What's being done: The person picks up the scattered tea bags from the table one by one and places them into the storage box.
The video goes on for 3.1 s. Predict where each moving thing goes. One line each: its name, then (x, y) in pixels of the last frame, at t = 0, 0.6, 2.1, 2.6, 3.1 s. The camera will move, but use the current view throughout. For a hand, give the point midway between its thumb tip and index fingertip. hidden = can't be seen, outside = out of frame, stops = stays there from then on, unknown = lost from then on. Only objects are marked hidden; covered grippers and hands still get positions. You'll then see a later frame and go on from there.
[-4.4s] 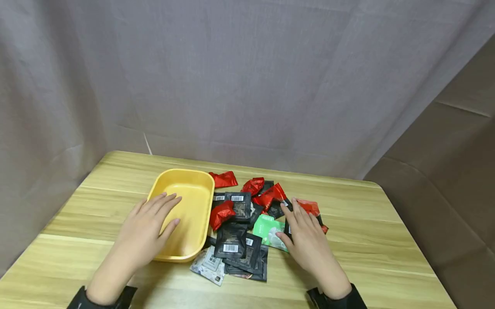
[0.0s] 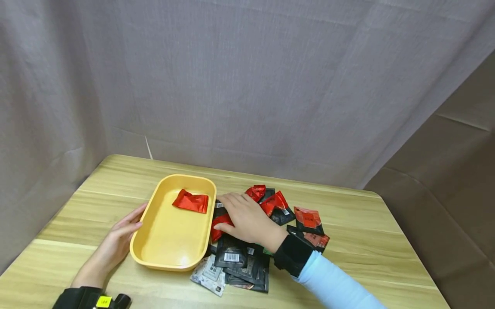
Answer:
shiny red tea packet: (220, 226) (221, 228) (184, 208) (183, 219) (190, 219)

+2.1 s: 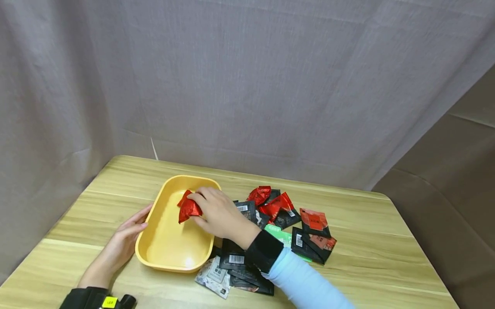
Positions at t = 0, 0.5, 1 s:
shiny red tea packet: (189, 209) (187, 220) (194, 220)
right hand: (200, 206) (196, 204) (214, 201)

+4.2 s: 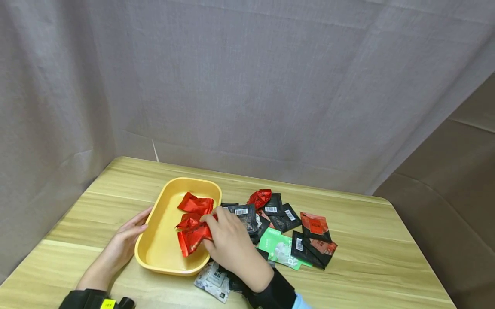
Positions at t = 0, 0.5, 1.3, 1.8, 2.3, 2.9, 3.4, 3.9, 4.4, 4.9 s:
black tea sachet with barcode: (245, 217) (245, 217) (245, 217) (245, 217) (239, 221) (238, 220) (232, 213) (185, 244) (181, 248) (171, 246)

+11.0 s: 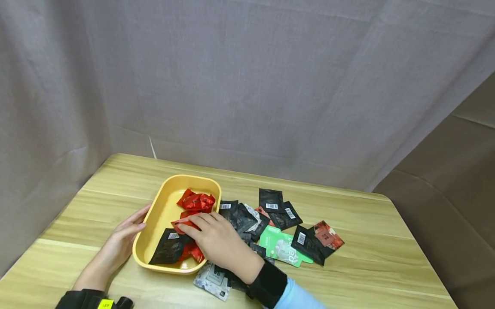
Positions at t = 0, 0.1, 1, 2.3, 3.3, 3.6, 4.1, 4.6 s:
orange and black tea sachet: (183, 226) (182, 225) (168, 236) stops
black tea sachet with barcode: (232, 256) (232, 256) (232, 256) (226, 254) (234, 216) (198, 224) (176, 250) (175, 254)
right hand: (195, 230) (195, 228) (223, 224) (232, 257) (245, 215) (216, 226) (184, 246) (179, 253)

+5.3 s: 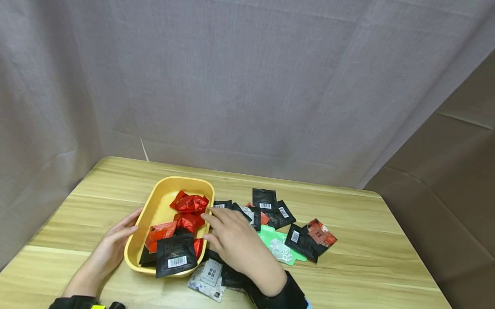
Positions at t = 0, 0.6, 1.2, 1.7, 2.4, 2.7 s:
black and reddish-brown tea sachet: (319, 235) (319, 235) (319, 235) (316, 234) (310, 216) (296, 208)
right hand: (212, 225) (289, 206) (323, 223) (326, 231) (322, 216) (307, 209)

